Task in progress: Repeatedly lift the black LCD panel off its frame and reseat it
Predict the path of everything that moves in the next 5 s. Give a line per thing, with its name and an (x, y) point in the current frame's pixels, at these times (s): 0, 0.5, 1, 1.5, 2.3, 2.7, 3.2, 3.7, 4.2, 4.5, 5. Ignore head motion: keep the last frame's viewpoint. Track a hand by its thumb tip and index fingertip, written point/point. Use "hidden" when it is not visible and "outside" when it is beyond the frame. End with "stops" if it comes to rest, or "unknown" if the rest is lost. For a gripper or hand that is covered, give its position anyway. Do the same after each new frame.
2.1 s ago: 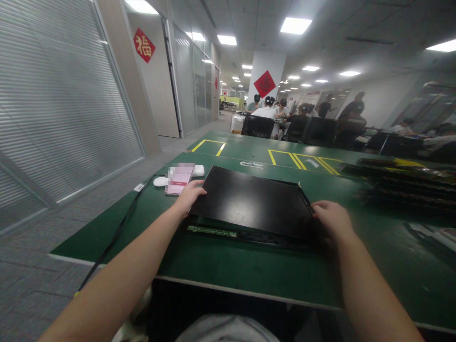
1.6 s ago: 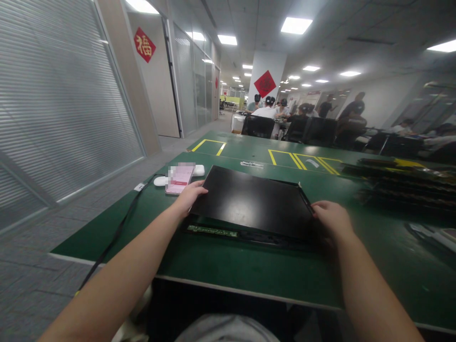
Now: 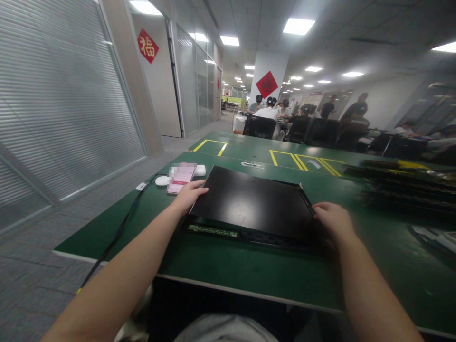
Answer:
left hand: (211, 190)/(211, 182) (210, 195)/(211, 191) (209, 197)/(209, 195) (209, 197)/(209, 194) (209, 196)/(207, 186) (214, 221)/(219, 197) (207, 224)/(220, 199) (207, 224)/(224, 202) (208, 222)/(224, 204) (209, 222)/(223, 203) (209, 200)/(214, 196)

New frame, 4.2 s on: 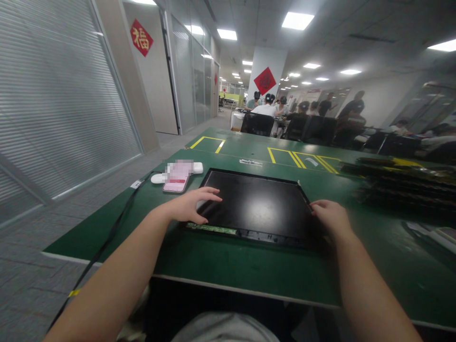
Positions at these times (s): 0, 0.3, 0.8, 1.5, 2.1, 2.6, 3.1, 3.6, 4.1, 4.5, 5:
left hand: (205, 220)/(222, 202) (207, 220)/(221, 201) (206, 198)/(212, 194) (195, 197)/(209, 196) (195, 198)/(203, 199) (196, 197)/(209, 192) (197, 197)/(207, 188) (196, 198)/(208, 186) (204, 190)/(205, 176) (208, 194)/(204, 179) (207, 194)/(206, 179)

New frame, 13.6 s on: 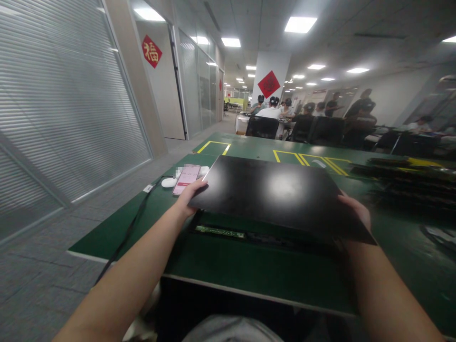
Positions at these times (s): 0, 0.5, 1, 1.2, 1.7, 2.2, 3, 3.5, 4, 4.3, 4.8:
black LCD panel: (272, 193) (259, 193) (254, 194) (252, 195) (247, 191) (253, 195) (258, 199) (259, 201) stops
left hand: (210, 183)/(215, 176) (206, 182)/(210, 176) (206, 183)/(211, 175) (204, 182)/(209, 175) (201, 179)/(204, 169) (208, 183)/(208, 175) (215, 188)/(216, 181) (216, 190)/(216, 183) (217, 191)/(218, 185) stops
right hand: (337, 197)/(332, 185) (316, 206)/(309, 194) (318, 204)/(314, 199) (319, 205)/(317, 197) (321, 202)/(317, 193) (321, 202)/(320, 198) (327, 199)/(322, 199) (324, 202)/(320, 202) (321, 205)/(318, 206) stops

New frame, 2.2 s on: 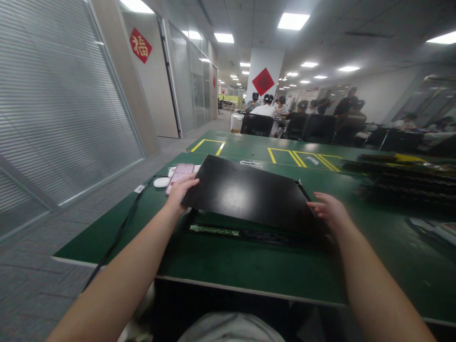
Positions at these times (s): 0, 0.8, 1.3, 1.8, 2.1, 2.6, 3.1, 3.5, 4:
black LCD panel: (247, 193) (253, 196) (254, 199) stops
left hand: (201, 182)/(202, 174) (210, 187)/(210, 179) (210, 189)/(210, 182) (212, 190)/(212, 184) stops
right hand: (314, 198)/(313, 194) (319, 195)/(315, 195) (316, 198)/(313, 198) (314, 201)/(311, 202) (313, 203)/(310, 204) (313, 204)/(309, 204) (313, 205)/(310, 204) (316, 205)/(311, 202) (314, 209)/(309, 207)

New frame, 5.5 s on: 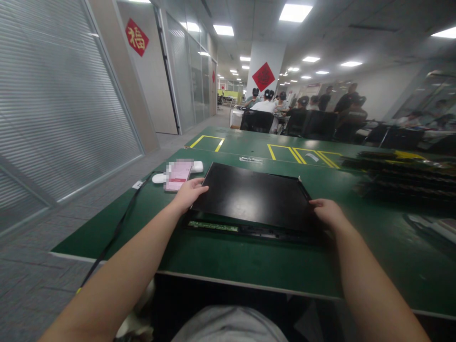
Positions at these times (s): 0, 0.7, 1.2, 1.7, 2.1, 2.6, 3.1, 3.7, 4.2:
left hand: (212, 188)/(210, 180) (210, 189)/(208, 180) (210, 187)/(209, 178) (210, 188)/(208, 182) (209, 194)/(208, 189) stops

